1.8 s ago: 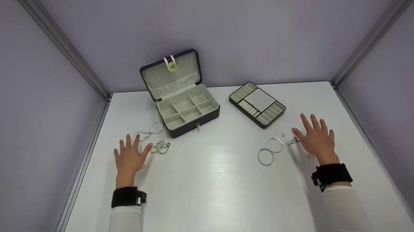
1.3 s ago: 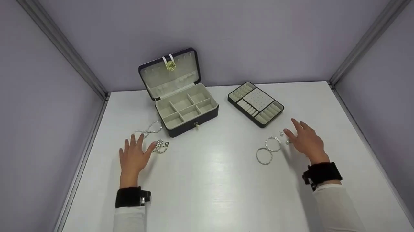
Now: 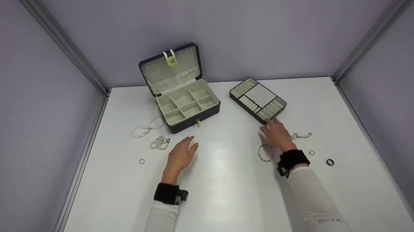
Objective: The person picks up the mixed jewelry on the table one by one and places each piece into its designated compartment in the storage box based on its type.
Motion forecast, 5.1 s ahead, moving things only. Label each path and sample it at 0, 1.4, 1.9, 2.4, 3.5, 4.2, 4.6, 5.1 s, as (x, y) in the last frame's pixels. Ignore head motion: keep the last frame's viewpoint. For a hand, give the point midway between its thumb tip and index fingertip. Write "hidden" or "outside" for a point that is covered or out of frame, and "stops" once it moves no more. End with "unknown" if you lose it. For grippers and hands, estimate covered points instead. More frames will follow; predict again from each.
black jewelry tray with beige compartments: (258, 101) (250, 122) (243, 128) (233, 134) (228, 140) stops
left hand: (196, 139) (212, 137) (218, 129) (209, 135) (200, 145) stops
right hand: (263, 122) (273, 140) (270, 143) (261, 143) (259, 142) (291, 132) (285, 128) (280, 130)

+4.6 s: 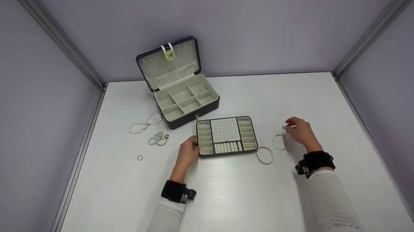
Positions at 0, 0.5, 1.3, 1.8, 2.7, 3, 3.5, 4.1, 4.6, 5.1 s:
pearl stud earring: (283, 127) (280, 127) (276, 127) (262, 118) (239, 120) (237, 120) (232, 117) (230, 119) stops
right hand: (285, 124) (280, 126) (277, 126) (261, 117) (239, 119) (237, 119) (232, 117) (230, 118) (230, 119) (233, 117)

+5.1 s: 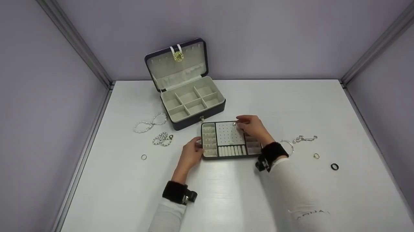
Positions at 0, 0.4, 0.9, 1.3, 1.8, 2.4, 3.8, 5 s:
pearl stud earring: (294, 141) (294, 141) (294, 141) (294, 141) (294, 141) (294, 142) (273, 126) (243, 122)
right hand: (238, 120) (257, 119) (289, 128) (295, 136) (294, 140) (294, 141) (274, 125) (243, 121)

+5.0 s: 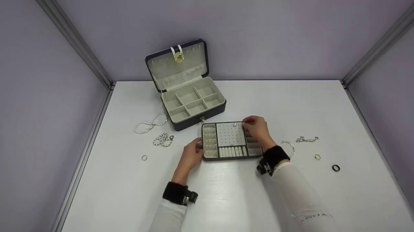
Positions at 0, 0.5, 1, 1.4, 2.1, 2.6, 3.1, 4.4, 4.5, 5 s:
right hand: (243, 122) (241, 122) (239, 123) (238, 123) (241, 122) (244, 127) (260, 136) (329, 160) (329, 161) (333, 164)

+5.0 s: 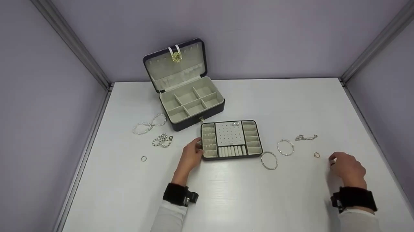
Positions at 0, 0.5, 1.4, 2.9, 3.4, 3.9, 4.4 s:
black ring: hidden hidden hidden (252, 145) (245, 148) stops
right hand: (332, 161) (333, 163) (322, 159) (252, 144) (243, 146) stops

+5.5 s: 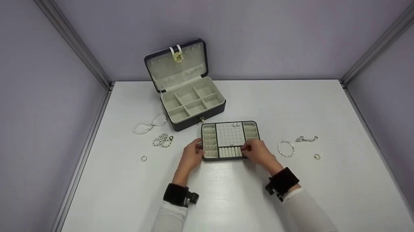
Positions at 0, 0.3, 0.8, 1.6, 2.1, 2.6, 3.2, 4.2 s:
right hand: (243, 150) (242, 150) (242, 150) (267, 146) (312, 146) (315, 158) stops

